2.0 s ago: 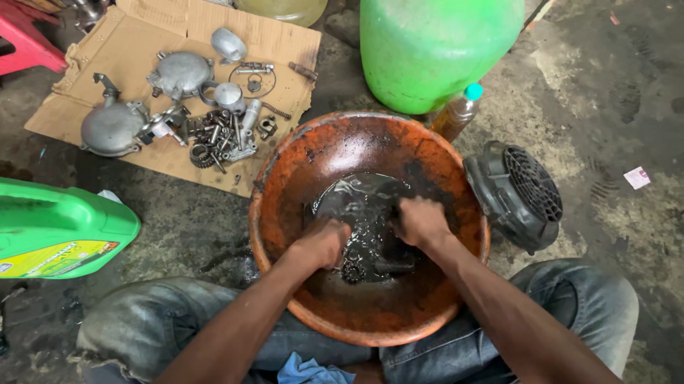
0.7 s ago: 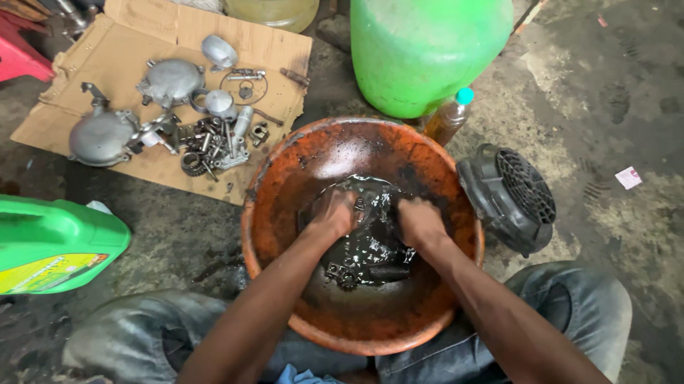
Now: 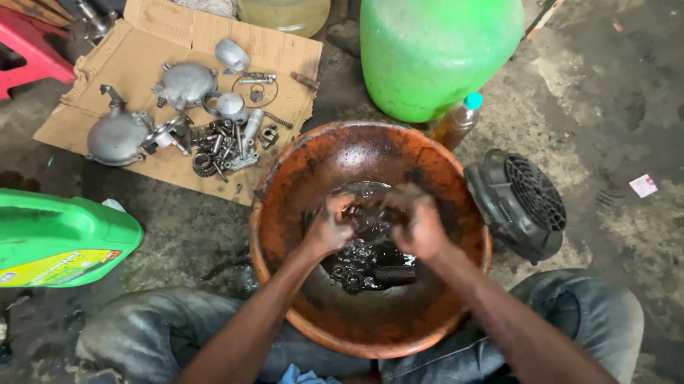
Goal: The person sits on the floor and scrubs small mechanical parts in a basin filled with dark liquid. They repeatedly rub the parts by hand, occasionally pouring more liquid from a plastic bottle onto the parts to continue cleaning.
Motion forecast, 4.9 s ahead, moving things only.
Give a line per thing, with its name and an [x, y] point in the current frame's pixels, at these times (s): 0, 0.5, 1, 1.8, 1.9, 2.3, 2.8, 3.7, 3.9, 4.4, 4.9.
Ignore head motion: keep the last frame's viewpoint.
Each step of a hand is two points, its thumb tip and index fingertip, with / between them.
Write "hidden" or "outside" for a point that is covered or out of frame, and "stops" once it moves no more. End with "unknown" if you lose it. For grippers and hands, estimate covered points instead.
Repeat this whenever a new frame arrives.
small dark scrubbing brush: [391, 213] [396, 211] [386, 219] [389, 201] [393, 198] [399, 190] [386, 209] [391, 197] [388, 201] [385, 205] [384, 216]
left hand: [348, 230]/[354, 206] [349, 225]/[366, 208] [349, 223]/[361, 203] [350, 226]/[366, 199] [362, 220]/[364, 190] [347, 219]/[355, 192] [344, 222]/[353, 195] [349, 227]/[362, 200] [368, 218]/[364, 205] [368, 231]/[373, 220] [346, 203]/[359, 211]
right hand: [405, 221]/[388, 198] [400, 209]/[380, 199] [394, 214]/[374, 201] [374, 212]/[373, 203] [376, 203]/[375, 192] [383, 201]/[384, 188] [390, 210]/[374, 195] [375, 210]/[378, 197] [379, 202]/[380, 192] [374, 204]/[372, 199] [390, 216]/[377, 193]

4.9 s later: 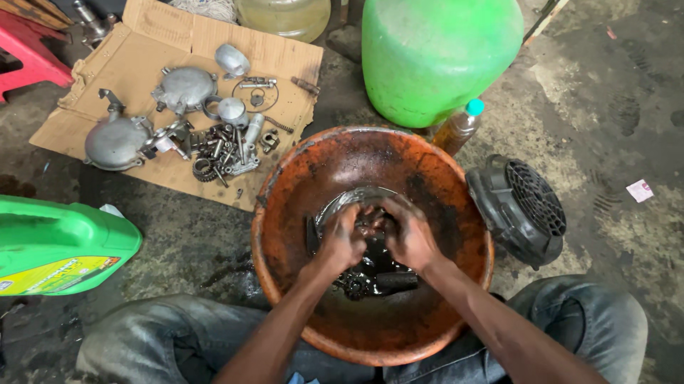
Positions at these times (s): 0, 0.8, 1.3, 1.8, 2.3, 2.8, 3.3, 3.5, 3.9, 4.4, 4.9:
small dark scrubbing brush: [390, 222] [399, 232] [397, 214] [388, 219] [402, 218] [403, 219] [394, 222] [414, 230] [392, 234] [390, 237] [394, 230]
left hand: [351, 208]/[364, 216] [357, 231]/[365, 206] [372, 229]/[373, 207] [363, 230]/[367, 212] [363, 224]/[364, 206] [371, 231]/[370, 213] [369, 236]/[366, 224] [363, 228]/[369, 208] [368, 232]/[366, 214] [375, 244]/[374, 230] [377, 226]/[372, 207]
right hand: [396, 221]/[384, 199] [398, 238]/[402, 229] [383, 217]/[384, 206] [399, 225]/[383, 213] [412, 232]/[398, 210] [409, 226]/[387, 212] [400, 229]/[377, 212] [420, 229]/[424, 215] [393, 238]/[377, 221] [399, 248]/[377, 227] [387, 226]/[378, 218]

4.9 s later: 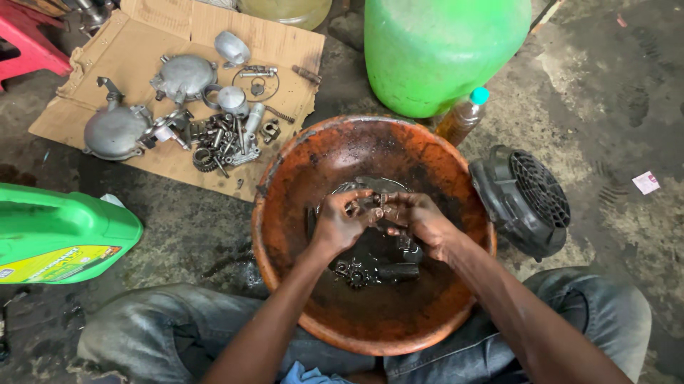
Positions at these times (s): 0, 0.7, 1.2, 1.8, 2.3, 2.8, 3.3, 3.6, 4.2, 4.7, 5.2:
handful of small metal parts: [361, 208] [367, 214] [377, 222] hidden hidden [348, 215] [346, 218] [348, 220] [371, 226] [358, 214] [353, 220]
small dark scrubbing brush: [394, 217] [383, 240] [400, 240] [405, 221] [404, 224] [402, 229] [406, 237] [393, 237] [410, 219] [408, 219] [406, 199]
left hand: [378, 212]/[373, 192] [362, 218]/[368, 199] [373, 217]/[380, 203] [358, 235]/[362, 199] [354, 223]/[353, 235] [361, 214]/[347, 205] [357, 221]/[346, 215] [360, 226]/[350, 220] [384, 232]/[381, 224] [355, 224]/[375, 208] [353, 228]/[362, 214]
right hand: [388, 212]/[379, 204] [378, 221]/[366, 211] [385, 216]/[375, 211] [405, 220]/[404, 199] [403, 234]/[402, 209] [409, 253]/[406, 203] [416, 257]/[401, 213] [386, 249]/[380, 219] [409, 224]/[419, 193] [413, 234]/[418, 218] [395, 207]/[391, 192]

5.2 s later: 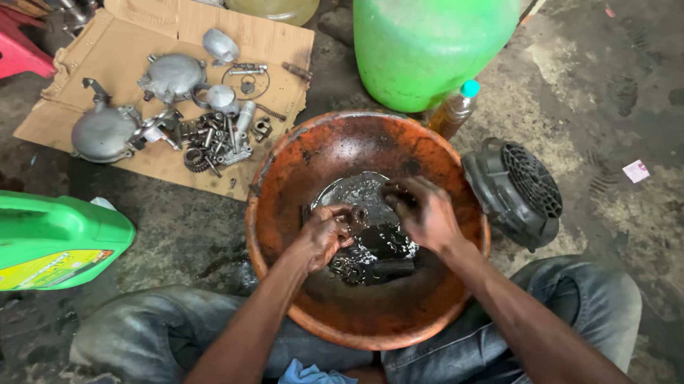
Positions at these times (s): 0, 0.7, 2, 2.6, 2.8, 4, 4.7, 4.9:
handful of small metal parts: [348, 220] [313, 215] [327, 210] [343, 217] [343, 221] [342, 225] [352, 230] [351, 233]
small dark scrubbing brush: [400, 198] [389, 234] [396, 211] [390, 206] [385, 210] [400, 200] [390, 212] [388, 214]
left hand: [348, 228]/[357, 214] [312, 189]/[322, 192] [343, 226]/[339, 220] [349, 214]/[355, 201] [351, 218]/[353, 203] [348, 214]/[362, 203] [353, 214]/[359, 207] [357, 205]/[362, 212]
right hand: [389, 206]/[385, 191] [402, 254]/[386, 214] [406, 223]/[394, 213] [372, 212]/[370, 195] [370, 211]/[364, 202] [396, 207]/[392, 194] [402, 217]/[376, 195] [396, 214]/[377, 194]

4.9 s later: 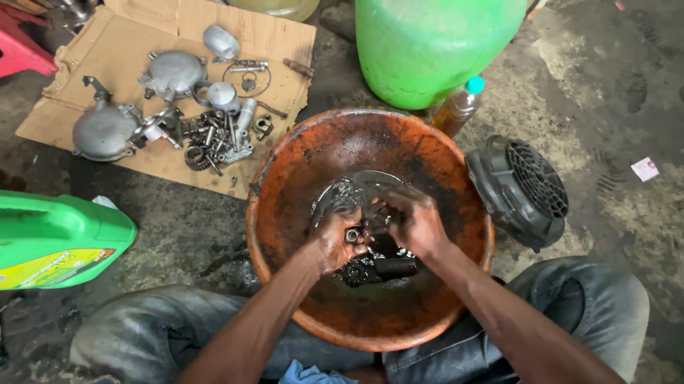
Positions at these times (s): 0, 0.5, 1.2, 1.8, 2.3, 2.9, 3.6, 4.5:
handful of small metal parts: [354, 235] [351, 234] [356, 224] [351, 221] [353, 224] [349, 227] [347, 227] hidden
small dark scrubbing brush: [391, 215] [409, 210] [391, 226] [410, 217] [402, 220] [398, 220] [400, 214] [404, 212]
left hand: [360, 206]/[365, 213] [364, 212]/[365, 218] [372, 232]/[371, 225] [350, 226]/[362, 219] [359, 219]/[364, 214] [357, 227]/[360, 205] [350, 207]/[357, 211] [364, 255]/[372, 250]
right hand: [399, 216]/[379, 195] [415, 220]/[412, 202] [399, 231]/[380, 206] [416, 228]/[404, 203] [405, 224]/[380, 208] [399, 223]/[383, 201] [408, 217]/[389, 196] [403, 218]/[402, 205]

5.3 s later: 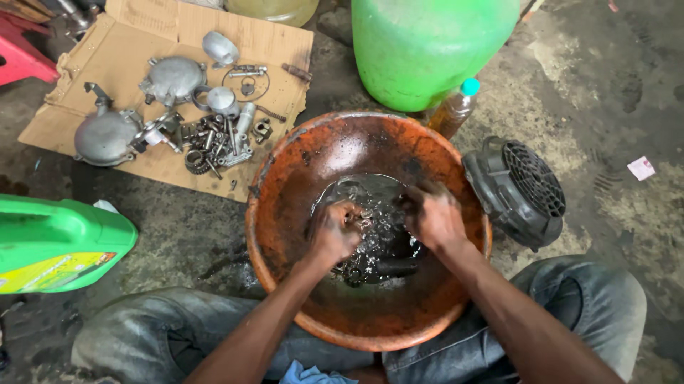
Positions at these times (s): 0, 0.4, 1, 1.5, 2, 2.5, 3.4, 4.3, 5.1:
handful of small metal parts: [353, 220] [351, 219] [352, 230] [350, 226] [350, 228] [362, 220] [366, 232] [353, 227] hidden
small dark scrubbing brush: [408, 205] [401, 207] [391, 215] [383, 221] [387, 221] [400, 224] [391, 218] [420, 196] [403, 222]
left hand: [352, 226]/[358, 214] [361, 216]/[365, 211] [358, 219]/[361, 205] [350, 203]/[352, 203] [356, 202]/[355, 204] [377, 228]/[374, 215] [381, 237]/[378, 235] [365, 206]/[370, 219] [368, 257]/[374, 251]
right hand: [412, 212]/[401, 199] [406, 216]/[402, 193] [400, 217]/[386, 199] [380, 218]/[364, 204] [388, 230]/[365, 206] [399, 220]/[411, 209] [406, 219]/[382, 209] [405, 198]/[401, 187] [403, 234]/[402, 213]

